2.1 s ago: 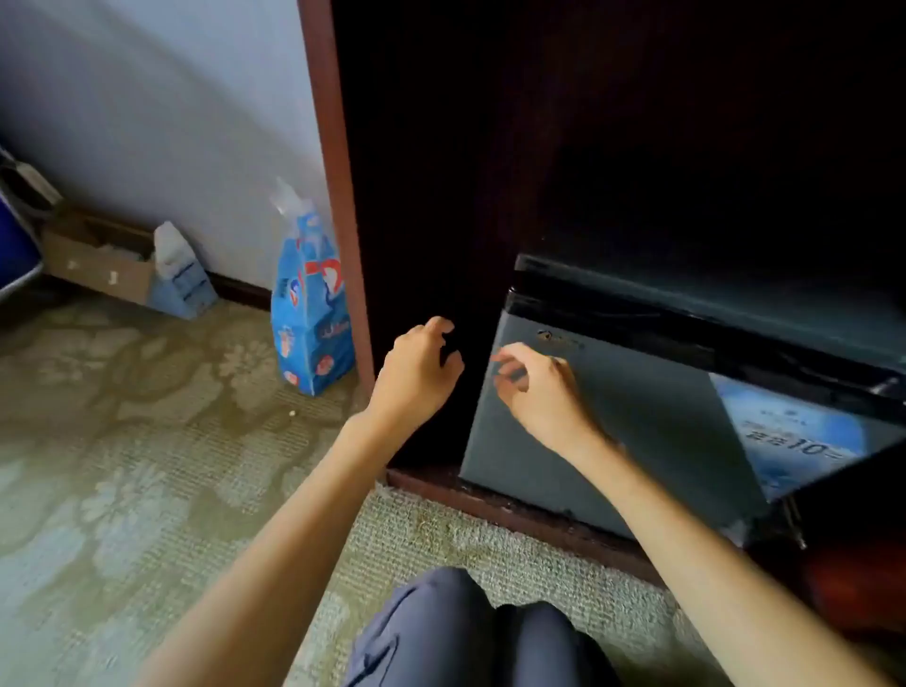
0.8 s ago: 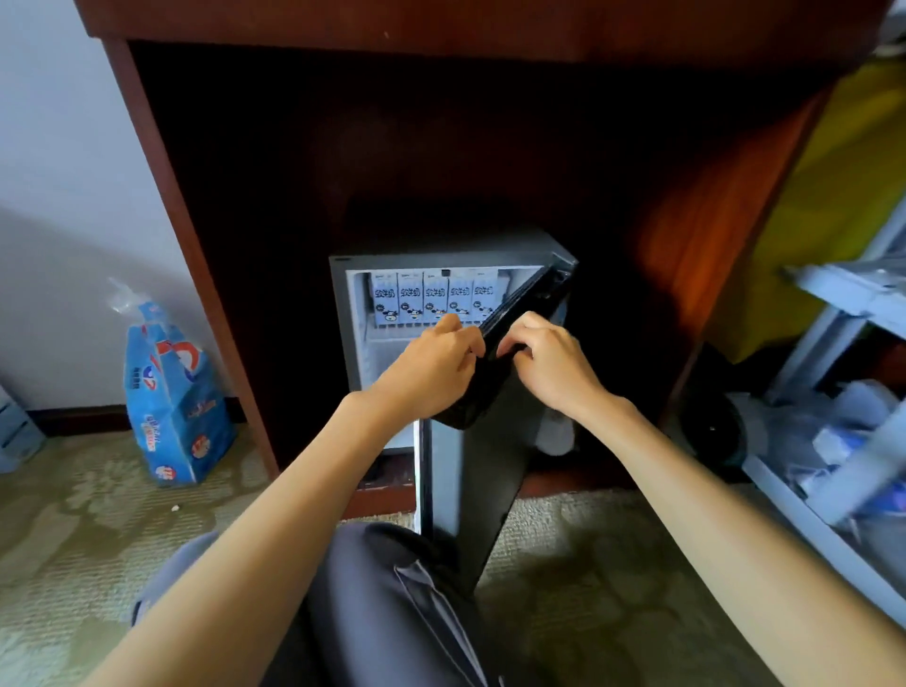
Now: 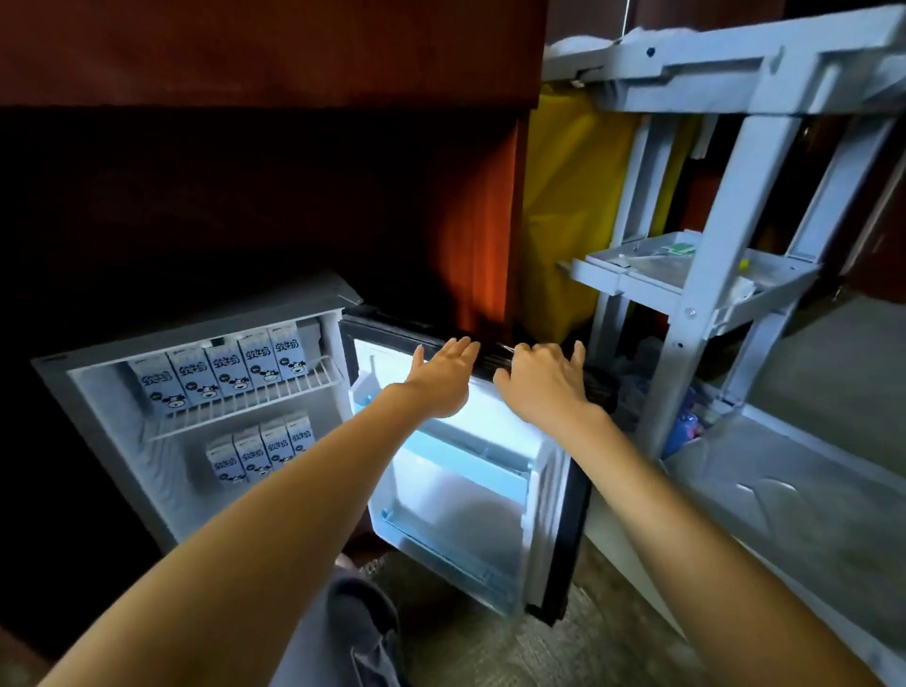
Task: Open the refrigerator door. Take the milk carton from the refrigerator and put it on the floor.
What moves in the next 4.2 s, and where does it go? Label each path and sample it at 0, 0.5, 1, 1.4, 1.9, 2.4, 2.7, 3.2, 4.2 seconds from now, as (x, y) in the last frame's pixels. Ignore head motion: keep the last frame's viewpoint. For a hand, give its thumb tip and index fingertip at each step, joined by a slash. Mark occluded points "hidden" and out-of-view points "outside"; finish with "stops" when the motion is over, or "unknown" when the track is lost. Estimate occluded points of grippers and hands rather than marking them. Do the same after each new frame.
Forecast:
mini refrigerator door: (460, 475) (481, 411) (477, 399) (468, 403) stops
blue and white milk carton: (159, 384) (159, 384) (159, 384) (159, 384) (159, 384) (159, 386) (154, 385) (148, 390) (474, 578)
blue and white milk carton: (289, 350) (289, 350) (289, 350) (289, 350) (289, 350) (293, 353) (299, 347) (291, 356) (555, 576)
left hand: (449, 376)/(474, 334) (441, 327)/(457, 290) (444, 324)/(453, 283) (331, 339)/(341, 339) (200, 410)/(205, 419) (184, 396)/(149, 396) (181, 392)/(140, 391) (181, 397)/(137, 399) (493, 551)/(460, 542)
right hand: (505, 367)/(524, 361) (484, 315)/(519, 293) (485, 306)/(507, 279) (373, 318)/(369, 305) (282, 384)/(294, 373) (279, 368)/(308, 351) (287, 363)/(314, 348) (278, 379)/(301, 360) (533, 580)/(563, 566)

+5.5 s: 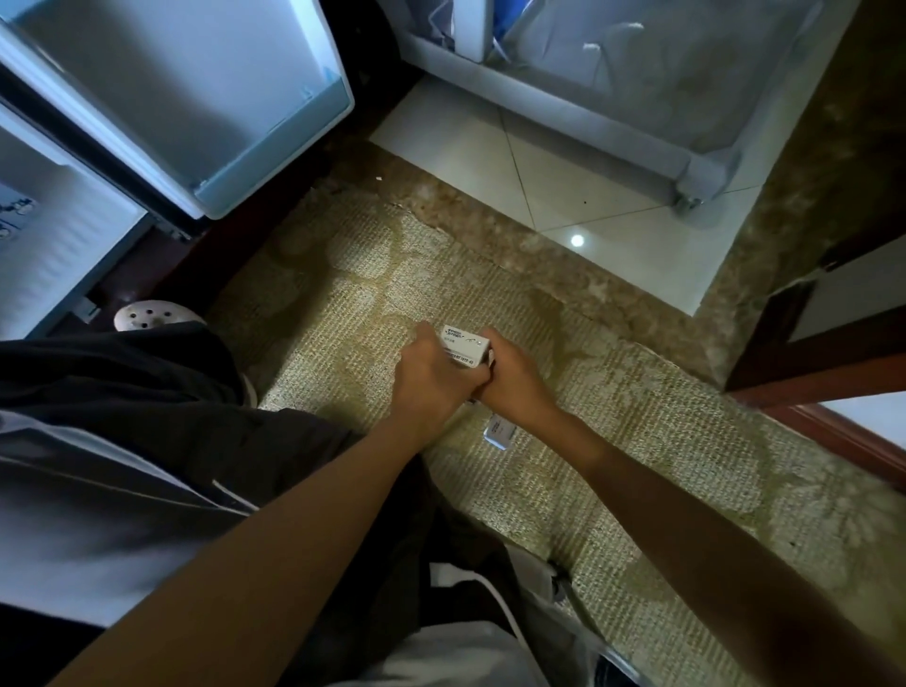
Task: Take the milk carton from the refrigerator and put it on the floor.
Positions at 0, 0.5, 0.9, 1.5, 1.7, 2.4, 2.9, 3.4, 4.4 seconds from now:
blue and white milk carton: (463, 351) (543, 360) stops
left hand: (485, 366)/(443, 345) (483, 378)/(460, 375) (469, 367)/(449, 383) (135, 118)/(169, 142) outside outside outside outside outside
right hand: (452, 379)/(465, 355) (538, 370)/(552, 350) (527, 375)/(551, 345) (283, 153)/(286, 138) (8, 102)/(21, 94) outside outside outside outside

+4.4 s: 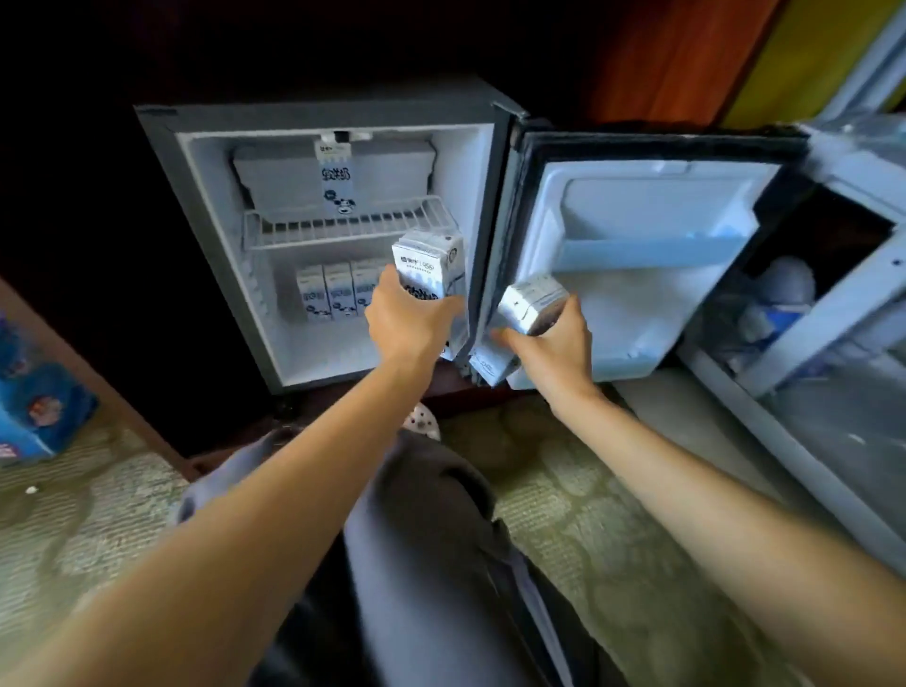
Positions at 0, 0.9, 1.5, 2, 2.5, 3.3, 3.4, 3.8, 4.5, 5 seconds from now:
blue and white milk carton: (432, 283) outside outside outside outside outside stops
blue and white milk carton: (518, 326) outside outside outside stops
left hand: (459, 300)/(428, 283) outside/(715, 647) outside outside outside outside outside (728, 579)/(720, 561) (329, 278)/(337, 281) (303, 227)/(304, 216)
right hand: (493, 327)/(534, 308) outside outside outside outside outside outside (780, 619)/(774, 590) (396, 286)/(393, 270) (362, 210)/(364, 190)

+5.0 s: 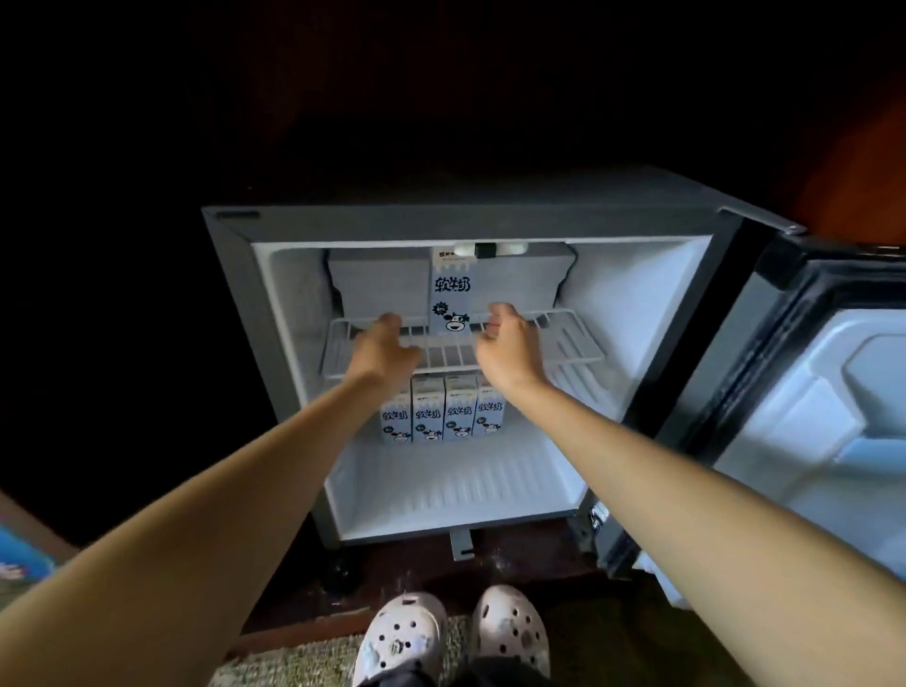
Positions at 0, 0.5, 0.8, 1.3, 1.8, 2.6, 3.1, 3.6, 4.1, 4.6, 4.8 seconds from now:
blue and white milk carton: (452, 290) (452, 295) (440, 333) (632, 526) hidden hidden hidden hidden hidden hidden hidden
left hand: (405, 355)/(408, 337) (448, 330)/(430, 291) (438, 348)/(430, 329) (575, 529)/(573, 451) outside unknown
right hand: (487, 336)/(490, 307) (469, 330)/(462, 298) (465, 354)/(457, 317) (632, 527)/(627, 441) outside unknown

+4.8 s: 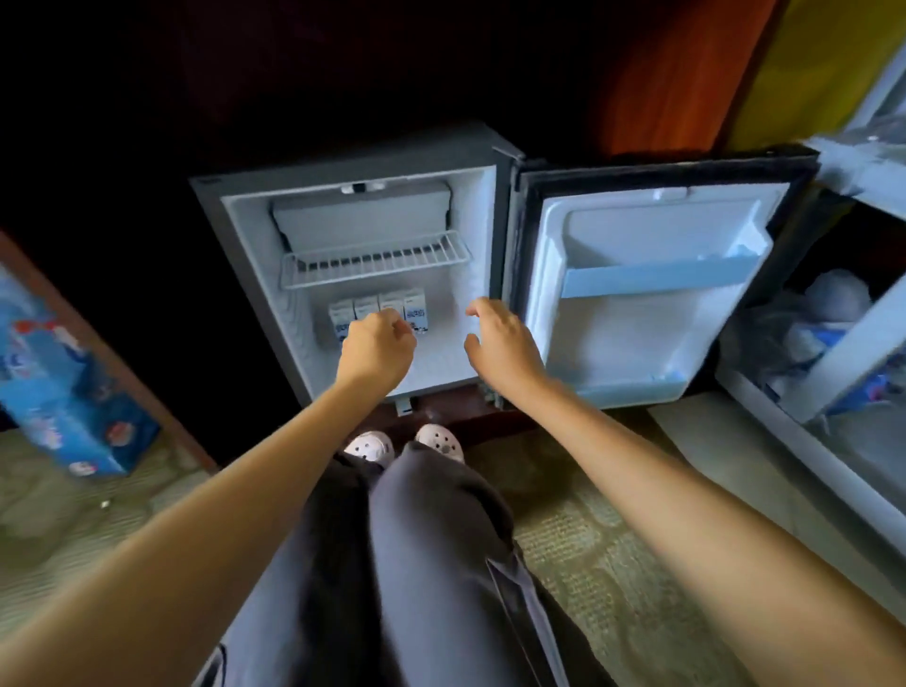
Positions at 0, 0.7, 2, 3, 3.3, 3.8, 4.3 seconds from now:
blue and white milk carton: (343, 319) (343, 319) (351, 343) (510, 375) (713, 537) outside outside
blue and white milk carton: (415, 310) (415, 310) (415, 334) (595, 410) (789, 565) outside outside
left hand: (398, 329)/(404, 337) (347, 341)/(341, 318) (347, 349)/(347, 336) (521, 361)/(489, 359) (712, 505)/(678, 510) outside/(705, 682) outside/(666, 674)
right hand: (477, 333)/(471, 313) (413, 330)/(409, 302) (425, 341)/(418, 327) (598, 410)/(616, 401) (784, 557)/(807, 549) outside outside

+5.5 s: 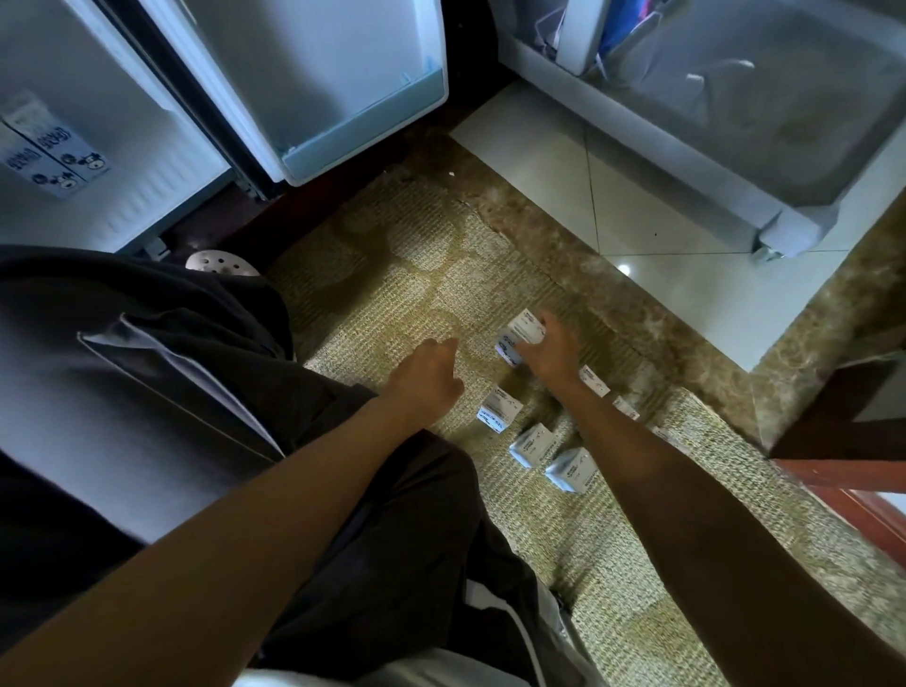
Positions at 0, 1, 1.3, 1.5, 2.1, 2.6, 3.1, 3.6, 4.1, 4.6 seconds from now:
blue and white milk carton: (520, 337) (515, 362) stops
blue and white milk carton: (31, 160) (31, 160) (31, 160) (31, 160) (31, 160) (28, 152) (43, 161) (80, 188) (27, 178) (59, 104)
blue and white milk carton: (59, 139) (59, 139) (59, 139) (59, 139) (59, 139) (49, 137) (70, 144) (101, 171) (98, 158) (148, 98)
left hand: (456, 375)/(454, 338) (397, 286)/(395, 257) (147, 145)/(155, 124) outside outside (6, 169)/outside (18, 211)/outside (30, 186)/(25, 166) outside outside
right hand: (515, 342)/(536, 315) (460, 280)/(464, 260) (258, 146)/(265, 138) (63, 112)/(78, 103) (22, 156)/(28, 143) (50, 142)/outside (77, 150)/(40, 131) (83, 167)/(56, 151) (66, 149)/(50, 135) (103, 104)/(93, 65)

